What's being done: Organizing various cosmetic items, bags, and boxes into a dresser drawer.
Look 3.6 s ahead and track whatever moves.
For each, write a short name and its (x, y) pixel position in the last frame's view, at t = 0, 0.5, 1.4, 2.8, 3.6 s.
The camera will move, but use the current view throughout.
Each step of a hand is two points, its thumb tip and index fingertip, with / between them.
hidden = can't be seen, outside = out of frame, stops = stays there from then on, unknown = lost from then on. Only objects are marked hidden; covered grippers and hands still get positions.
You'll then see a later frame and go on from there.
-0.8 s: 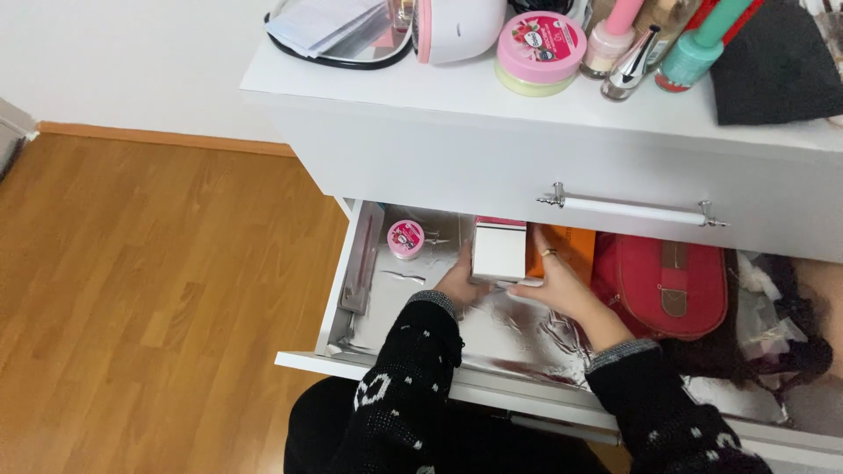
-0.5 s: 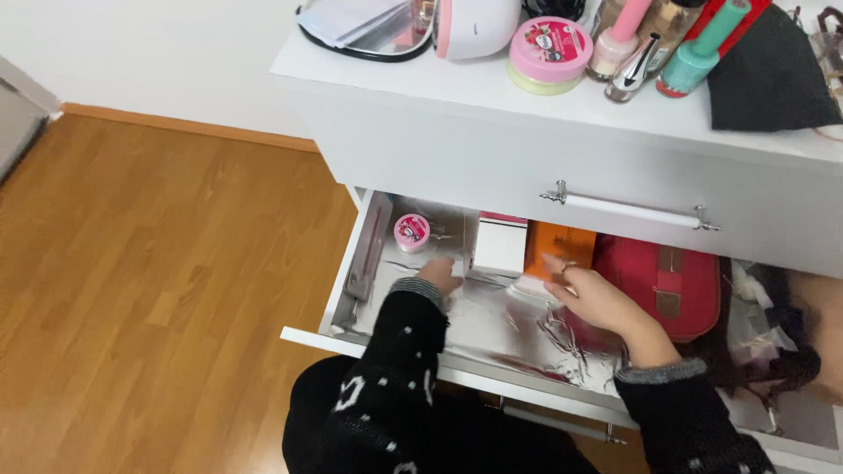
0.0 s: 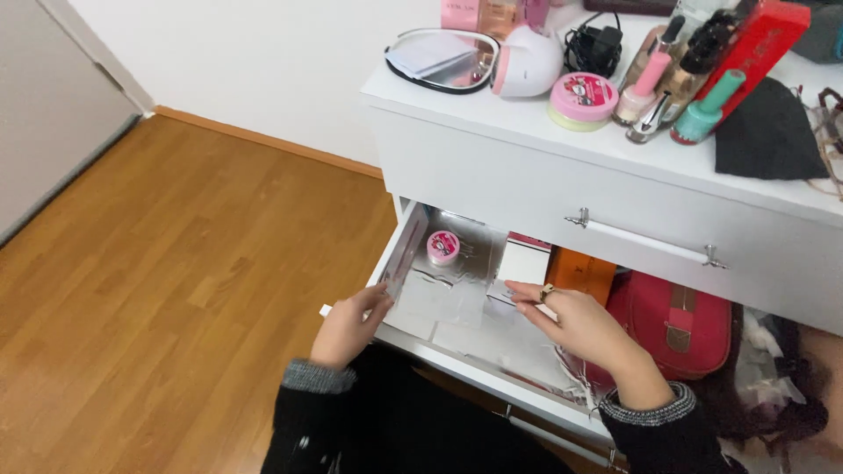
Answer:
white and pink rounded beauty device: (526, 63) (526, 63) (518, 63) (545, 340) (822, 449)
left hand: (390, 302)/(387, 286) (364, 342)/(367, 324) (361, 338)/(367, 322) (535, 384)/(515, 304) (421, 324)/(418, 315)
right hand: (521, 307)/(508, 287) (517, 240)/(508, 224) (512, 102)/(509, 47) (520, 388)/(544, 313) outside/(817, 420)

